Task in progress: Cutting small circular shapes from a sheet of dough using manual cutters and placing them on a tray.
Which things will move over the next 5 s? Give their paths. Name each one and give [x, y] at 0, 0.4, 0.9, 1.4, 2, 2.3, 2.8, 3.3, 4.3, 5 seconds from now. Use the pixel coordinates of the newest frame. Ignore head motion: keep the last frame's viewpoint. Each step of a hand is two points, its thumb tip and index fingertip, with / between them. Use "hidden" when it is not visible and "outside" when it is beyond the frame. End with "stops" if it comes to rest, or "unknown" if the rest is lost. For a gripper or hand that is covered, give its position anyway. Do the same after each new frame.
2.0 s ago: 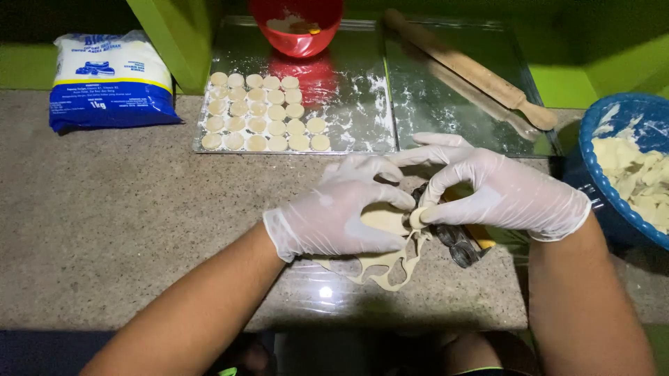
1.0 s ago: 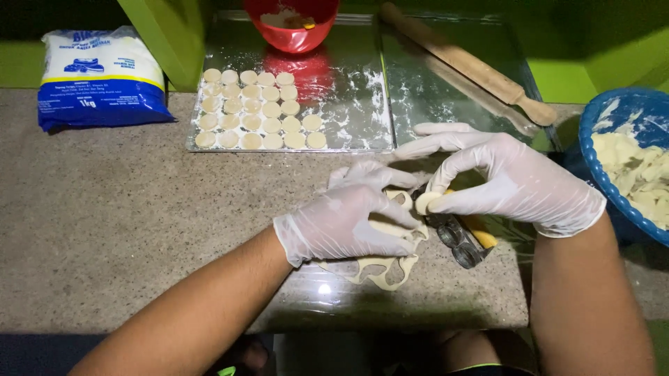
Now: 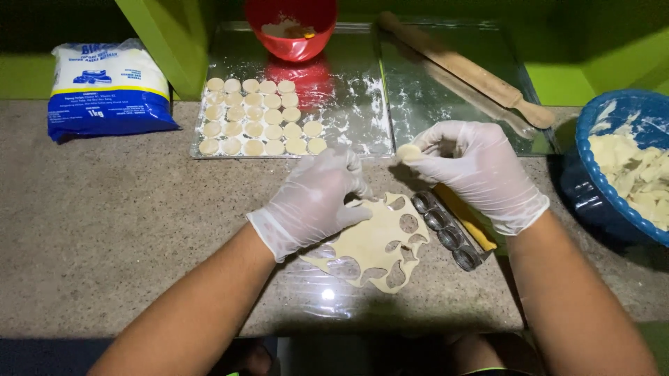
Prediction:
rolled dough sheet with holes: [371, 240] [373, 244] [364, 228] [360, 227] [360, 227] [360, 227] [360, 227] [360, 227] [360, 232] [363, 235]
small dough disc: [408, 153] [406, 156] [407, 151] [387, 172] [383, 169] [386, 169] [379, 165] [383, 170] [433, 177] [378, 131]
left hand: [370, 218]/[369, 202] [374, 223]/[371, 209] [362, 194]/[358, 181] [390, 181]/[386, 148] [383, 170]/[371, 126] [393, 177]/[378, 133] [374, 174]/[374, 152] [381, 175]/[379, 157] [379, 197]/[379, 181] [385, 212]/[379, 197]
right hand: [399, 156]/[403, 156] [400, 163]/[403, 154] [397, 158]/[403, 150] [388, 171]/[388, 153] [386, 171]/[391, 146] [381, 178]/[386, 159] [389, 194]/[381, 137] [383, 183]/[381, 158] [453, 182]/[436, 160] [383, 126]/[372, 124]

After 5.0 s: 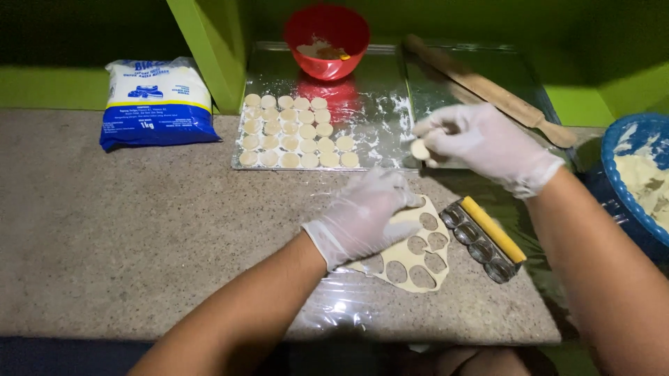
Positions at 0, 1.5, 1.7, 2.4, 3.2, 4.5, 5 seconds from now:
rolled dough sheet with holes: [402, 248] [398, 243] [400, 242] [395, 242] [402, 232] [389, 284] [388, 278]
small dough disc: [420, 149] [342, 130] stops
left hand: [423, 226]/[414, 212] [404, 221]/[406, 197] [399, 216]/[394, 192] [402, 185]/[402, 191] [423, 299]/[398, 241] [392, 238]/[391, 230] [390, 249]/[384, 231]
right hand: [424, 144]/[412, 142] [361, 114]/[352, 103] [406, 164]/[402, 157] [420, 286]/[416, 259] [418, 233]/[418, 231] [419, 263]/[417, 248] [412, 249]/[410, 236]

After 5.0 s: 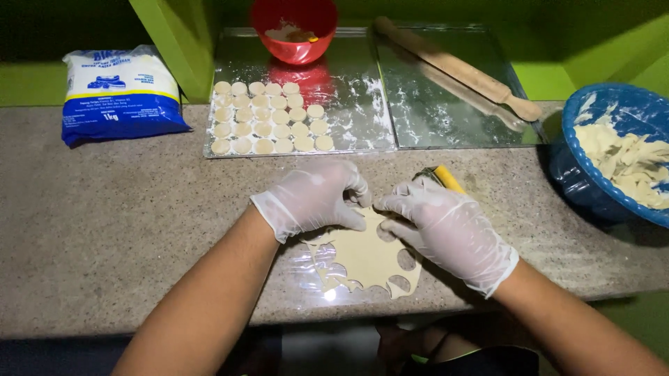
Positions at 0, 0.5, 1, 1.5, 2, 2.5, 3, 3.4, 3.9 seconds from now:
metal cutter with yellow handle: [443, 185] [443, 185] [443, 185] [453, 204] [429, 247] [416, 245] [417, 246] [416, 248] [406, 244]
left hand: [365, 224]/[359, 208] [375, 209]/[369, 200] [386, 191]/[375, 195] [386, 190]/[385, 193] [381, 256]/[396, 228] [373, 256]/[381, 238] [372, 256]/[385, 238] [372, 257]/[385, 239] [378, 258]/[382, 237]
right hand: [388, 224]/[385, 212] [382, 215]/[376, 207] [461, 164]/[470, 154] [447, 227]/[457, 210] [427, 267]/[432, 243] [418, 268]/[421, 243] [420, 270]/[423, 243] [417, 273]/[421, 246] [411, 264]/[405, 237]

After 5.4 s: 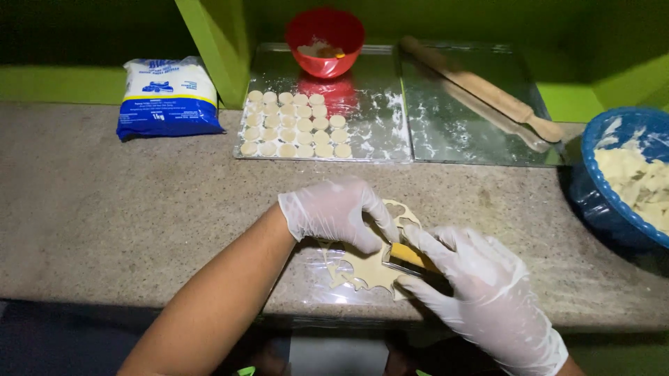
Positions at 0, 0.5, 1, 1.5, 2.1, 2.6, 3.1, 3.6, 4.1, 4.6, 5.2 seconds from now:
rolled dough sheet with holes: [371, 261] [376, 261] [380, 265] [381, 264] [379, 264] [378, 261] [380, 264] [372, 255] [382, 268] stops
metal cutter with yellow handle: [415, 260] [419, 245] [421, 247] [430, 238] [443, 230] [465, 223] [480, 222] stops
small dough disc: hidden hidden hidden hidden [396, 255] [396, 255] [401, 250] [414, 248] [426, 245] [428, 248] [428, 242]
left hand: [371, 245]/[393, 241] [372, 249]/[398, 240] [386, 253]/[408, 245] [401, 250]/[415, 243] [402, 254]/[407, 253] [390, 239]/[391, 226] [383, 243]/[392, 247] [385, 206]/[390, 216] [408, 268]/[418, 240] [415, 260]/[420, 263] [417, 260]/[418, 239]
right hand: [400, 278]/[403, 225] [422, 251]/[423, 227] [427, 255]/[424, 228] [441, 242]/[439, 211] [463, 224]/[465, 190] [470, 212]/[470, 194] [401, 260]/[403, 232] [408, 262]/[390, 243] [421, 250]/[414, 225] [428, 249]/[422, 237] [426, 238]/[420, 223]

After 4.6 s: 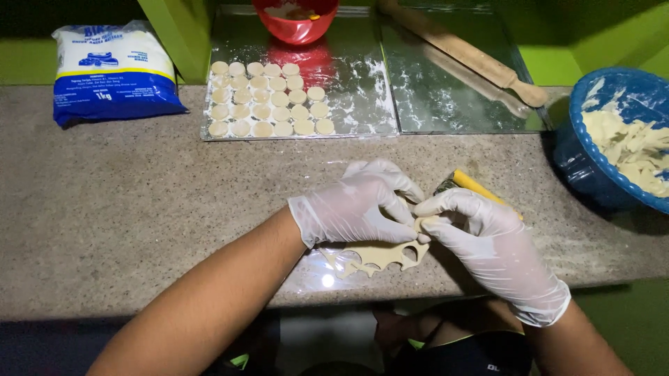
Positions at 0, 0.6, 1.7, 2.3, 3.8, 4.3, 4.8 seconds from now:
rolled dough sheet with holes: [376, 249] [382, 246] [369, 239] [369, 235] [370, 242] stops
small dough disc: [424, 225] [426, 219] [414, 198] [408, 181] [318, 75] [309, 78] [307, 79]
left hand: [412, 238]/[416, 240] [416, 239]/[415, 217] [406, 198]/[403, 198] [405, 190]/[399, 190] [400, 206]/[392, 200] [407, 205]/[387, 204] [405, 207]/[389, 205]
right hand: [424, 226]/[417, 213] [424, 214]/[415, 199] [404, 206]/[412, 179] [401, 202]/[405, 181] [320, 78]/[319, 68] [318, 77]/[310, 76] [314, 79]/[309, 79]

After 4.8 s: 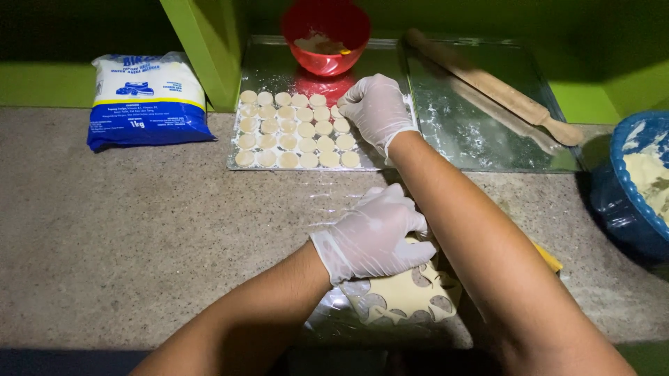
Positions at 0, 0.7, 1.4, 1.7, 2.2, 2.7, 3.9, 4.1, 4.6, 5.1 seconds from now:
rolled dough sheet with holes: [401, 288] [400, 279] [407, 285] [411, 292] [426, 285] [417, 280] [425, 288] stops
metal cutter with yellow handle: [547, 258] [547, 258] [547, 258] [547, 258] [547, 258] [547, 258] [487, 268] [486, 266] [481, 265] [487, 267]
left hand: [441, 253]/[422, 249] [423, 226]/[396, 221] [423, 244]/[423, 226] [428, 272]/[461, 254] [414, 253]/[399, 256] [423, 246]/[419, 236] [429, 276]/[435, 257] [428, 271]/[435, 250] [447, 245]/[445, 228] [454, 264]/[454, 242]
right hand: [344, 112]/[340, 112] [455, 245]/[448, 228] [429, 296]/[445, 258] [439, 281]/[452, 240] [436, 244]/[435, 207] [551, 234]/[561, 210] [485, 277]/[485, 244] [486, 275]/[484, 244] [482, 277]/[481, 242] [488, 275]/[485, 247]

